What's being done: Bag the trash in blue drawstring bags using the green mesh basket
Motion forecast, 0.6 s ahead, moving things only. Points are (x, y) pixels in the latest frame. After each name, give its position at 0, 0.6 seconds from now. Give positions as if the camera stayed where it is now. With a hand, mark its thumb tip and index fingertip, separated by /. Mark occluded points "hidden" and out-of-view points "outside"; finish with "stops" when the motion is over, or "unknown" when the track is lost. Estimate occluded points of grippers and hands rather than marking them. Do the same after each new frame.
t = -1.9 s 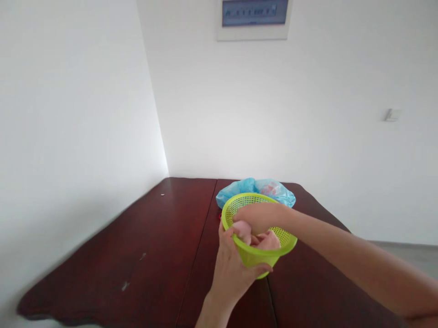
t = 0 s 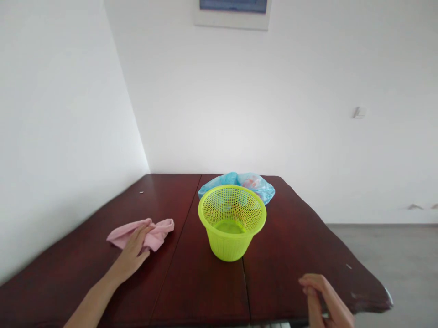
left hand: (150, 246)/(156, 227) (151, 276)/(159, 251)
right hand: (305, 290)/(300, 290) outside

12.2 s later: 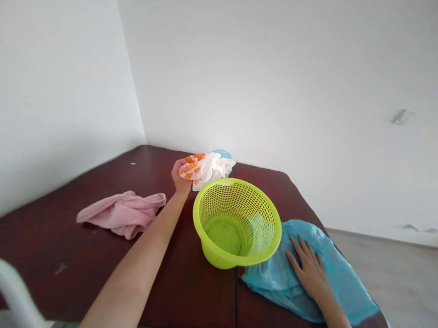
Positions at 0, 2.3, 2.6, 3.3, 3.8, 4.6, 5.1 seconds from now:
blue drawstring bag: (222, 155) (236, 164) (245, 169) (239, 165) (243, 176) (245, 174) (236, 171)
white bag with orange print: (207, 169) (191, 182) stops
left hand: (194, 164)/(190, 165) (227, 142)/(228, 147) (236, 149)/(238, 150) (232, 154)/(232, 154) (232, 179)/(230, 178) (233, 162)/(230, 166) (227, 159)/(226, 163)
right hand: (288, 253)/(291, 236) (307, 248)/(303, 238) (286, 175)/(277, 176) (246, 166)/(246, 172) (238, 173)/(241, 181) (238, 173)/(239, 175) (253, 167)/(247, 171)

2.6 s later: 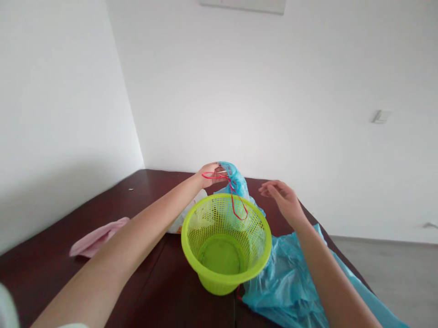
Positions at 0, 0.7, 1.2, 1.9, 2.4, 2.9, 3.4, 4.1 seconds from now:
blue drawstring bag: (235, 183) (230, 180) (236, 190) (237, 188) (227, 186) (225, 186) (228, 187) (231, 187)
left hand: (225, 165)/(227, 166) (222, 170)/(223, 170) (226, 194)/(225, 194) (224, 178)/(222, 182) (218, 176)/(217, 179) (225, 175)/(226, 179) (229, 181)/(229, 179) (226, 188)/(230, 181)
right hand: (269, 186)/(264, 187) (236, 181)/(239, 186) (231, 188)/(236, 196) (230, 188)/(232, 190) (242, 180)/(237, 185) (226, 190)/(228, 188) (230, 181)/(233, 181) (239, 181)/(242, 171)

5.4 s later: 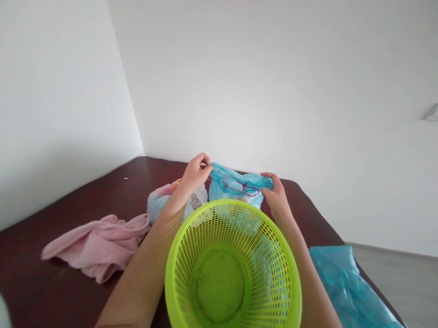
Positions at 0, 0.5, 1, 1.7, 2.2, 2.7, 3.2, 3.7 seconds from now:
blue drawstring bag: (236, 187) (232, 185) (235, 187) (247, 187) (247, 191) (243, 184) (241, 181) (233, 175)
left hand: (212, 169)/(208, 166) (212, 165)/(207, 174) (229, 165)/(224, 170) (210, 172)/(217, 177) (239, 198)/(241, 190) (218, 161)/(213, 170) (217, 164)/(205, 148) (201, 164)/(190, 137)
right hand: (262, 190)/(262, 176) (255, 193)/(262, 204) (248, 186)/(251, 190) (276, 171)/(278, 185) (258, 174)/(256, 184) (292, 169)/(289, 184) (275, 173)/(284, 181) (279, 174)/(286, 175)

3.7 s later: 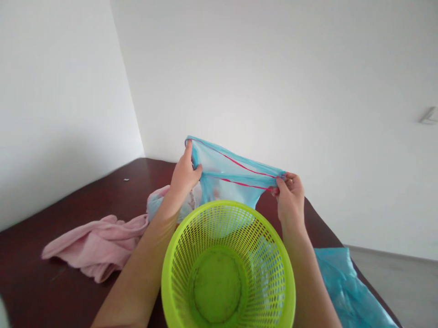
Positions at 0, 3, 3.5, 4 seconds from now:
blue drawstring bag: (231, 177) (226, 191) (244, 186) (238, 194)
white plastic bag of trash: hidden (230, 188) (221, 181) (212, 173)
right hand: (275, 176)/(283, 177) (243, 195)/(245, 205) (297, 200)/(287, 196) (302, 192)/(286, 189)

